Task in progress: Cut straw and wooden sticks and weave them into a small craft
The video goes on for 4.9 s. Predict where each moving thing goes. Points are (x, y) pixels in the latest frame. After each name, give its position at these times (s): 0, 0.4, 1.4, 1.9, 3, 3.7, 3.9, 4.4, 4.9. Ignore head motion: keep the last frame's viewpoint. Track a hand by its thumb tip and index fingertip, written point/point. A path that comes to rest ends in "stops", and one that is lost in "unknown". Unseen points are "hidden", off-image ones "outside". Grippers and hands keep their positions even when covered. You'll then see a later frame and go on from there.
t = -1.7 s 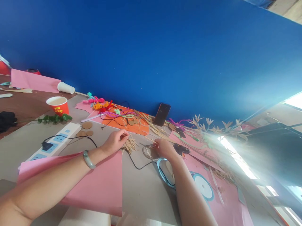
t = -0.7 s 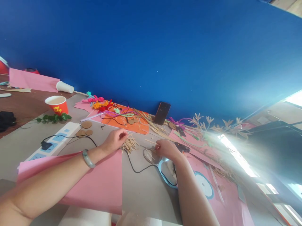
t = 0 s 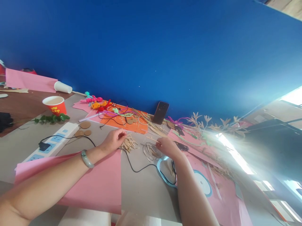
long wooden stick: (153, 140) (153, 140) (148, 146) (140, 149) (141, 160) (129, 176) hidden hidden hidden
thin straw strip: (128, 134) (128, 134) (124, 128) hidden hidden hidden hidden hidden hidden
left hand: (126, 136)/(125, 137) (126, 137)/(125, 138) (123, 130)/(121, 132) (126, 135)/(125, 136) (118, 135)/(118, 137) (118, 128)/(117, 131) (121, 134)/(120, 136) (122, 140)/(121, 141) (123, 143)/(123, 144)
right hand: (160, 146)/(158, 148) (159, 145)/(158, 148) (142, 146)/(135, 140) (136, 148)/(128, 140) (135, 155)/(131, 160) (126, 175)/(114, 172) (180, 195)/(169, 198) unknown

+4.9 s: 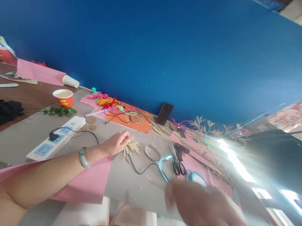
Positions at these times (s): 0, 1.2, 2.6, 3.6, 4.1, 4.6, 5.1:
long wooden stick: hidden (143, 137) (136, 144) (142, 141) (137, 145) (139, 147) (145, 149)
thin straw strip: hidden (131, 137) (137, 138) (135, 137) (137, 139) (137, 139) (136, 141)
left hand: (128, 140)/(128, 141) (131, 136)/(129, 136) (134, 141)/(133, 143) stops
right hand: (165, 199)/(147, 188) (137, 137)/(138, 139) (135, 140)/(135, 142) (141, 140)/(140, 139) (133, 140)/(136, 145) (135, 139)/(139, 145) (141, 136)/(145, 142)

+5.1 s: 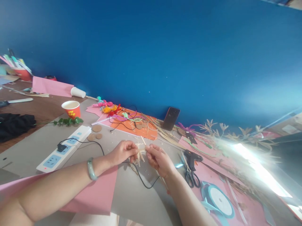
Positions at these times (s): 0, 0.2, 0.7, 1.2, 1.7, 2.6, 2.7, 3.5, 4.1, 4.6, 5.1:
long wooden stick: (152, 159) (155, 157) (144, 157) (146, 161) (155, 162) (147, 164) (149, 162) (147, 165) (158, 161) (147, 167) (159, 162)
thin straw strip: (142, 151) (140, 144) (143, 146) (141, 148) (142, 149) (143, 149) (142, 149) (143, 148) (143, 144) (143, 149) (142, 143)
right hand: (146, 145)/(152, 151) (150, 143)/(153, 149) (139, 150)/(141, 153) (140, 149)/(143, 155) (148, 145)/(152, 152) (140, 148)/(143, 155) (143, 147)/(147, 154) (139, 147)/(141, 157) (153, 141)/(155, 149) (139, 147)/(140, 157) (154, 141)/(156, 150)

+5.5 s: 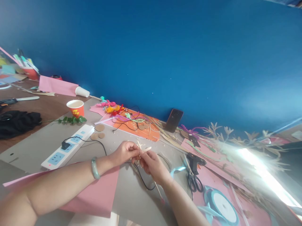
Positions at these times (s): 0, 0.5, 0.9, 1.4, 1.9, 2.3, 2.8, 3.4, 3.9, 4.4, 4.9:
long wooden stick: (149, 169) (164, 163) (151, 167) (156, 146) (147, 149) (151, 149) (151, 149) (151, 149) (150, 149) (153, 147) (141, 151)
thin straw strip: (146, 150) (145, 145) (142, 151) (144, 183) (135, 184) stops
thin straw strip: hidden hidden hidden hidden hidden (140, 156) (142, 148) (144, 157) (144, 158) (144, 157) (143, 155)
left hand: (142, 151)/(140, 154) (141, 148)/(138, 151) (143, 152)/(140, 156) (138, 180)/(138, 181) (128, 179)/(130, 182) (142, 161)/(140, 160) (142, 151)/(140, 148) (144, 161)/(144, 157) (144, 159)/(144, 155) (144, 156)/(141, 156) (144, 155)/(141, 158)
right hand: (140, 149)/(142, 160) (158, 142)/(159, 151) (142, 148)/(145, 157) (152, 147)/(155, 151) (148, 153)/(149, 157) (148, 153)/(149, 157) (145, 153)/(146, 155) (146, 151)/(147, 156) (146, 149)/(148, 156) (150, 148)/(150, 151) (145, 156)/(146, 154)

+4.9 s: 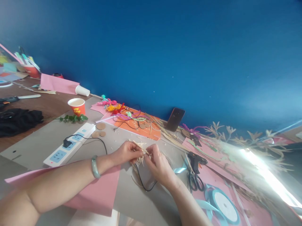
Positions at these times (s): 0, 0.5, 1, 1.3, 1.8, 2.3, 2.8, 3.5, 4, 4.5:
long wooden stick: (142, 150) (141, 151) (153, 145) (147, 150) (146, 148) (150, 144) (152, 143) (142, 158) (144, 159) (145, 155)
thin straw strip: (144, 154) (143, 156) (144, 153) (143, 153) (144, 154) (142, 166) (146, 176) (144, 174) (145, 169) (145, 169)
left hand: (145, 153)/(142, 156) (146, 155)/(141, 159) (144, 154)/(141, 155) (145, 155)/(141, 157) (144, 156)/(142, 158) (137, 175)/(135, 177) (141, 177)/(139, 179) (137, 169)/(138, 172) (139, 169)/(139, 173) (140, 167)/(139, 172)
right hand: (146, 154)/(147, 153) (144, 151)/(147, 159) (154, 144)/(157, 154) (144, 151)/(152, 156) (147, 148)/(153, 156) (152, 145)/(158, 153) (154, 144)/(160, 151) (150, 176)/(149, 170) (155, 170)/(151, 166) (150, 168)/(149, 165)

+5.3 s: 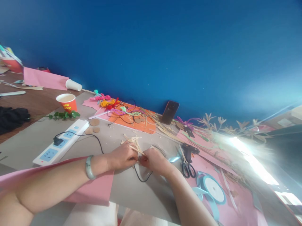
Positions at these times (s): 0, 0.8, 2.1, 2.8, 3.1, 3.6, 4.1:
long wooden stick: (139, 151) (158, 143) (139, 146) (147, 143) (150, 139) (148, 140) (147, 142)
thin straw strip: (139, 160) (136, 153) hidden (141, 149) (141, 145) (141, 147) (140, 148)
left hand: (135, 159)/(134, 164) (135, 153)/(135, 156) (129, 145)/(133, 144) (138, 150)/(136, 153) (139, 148)/(139, 150) (139, 149)/(138, 150) (139, 151)/(137, 151)
right hand: (143, 162)/(145, 165) (164, 152)/(162, 154) (146, 150)/(146, 153) (147, 146)/(147, 150) (144, 145)/(144, 145) (144, 146)/(145, 150) (143, 148)/(143, 151)

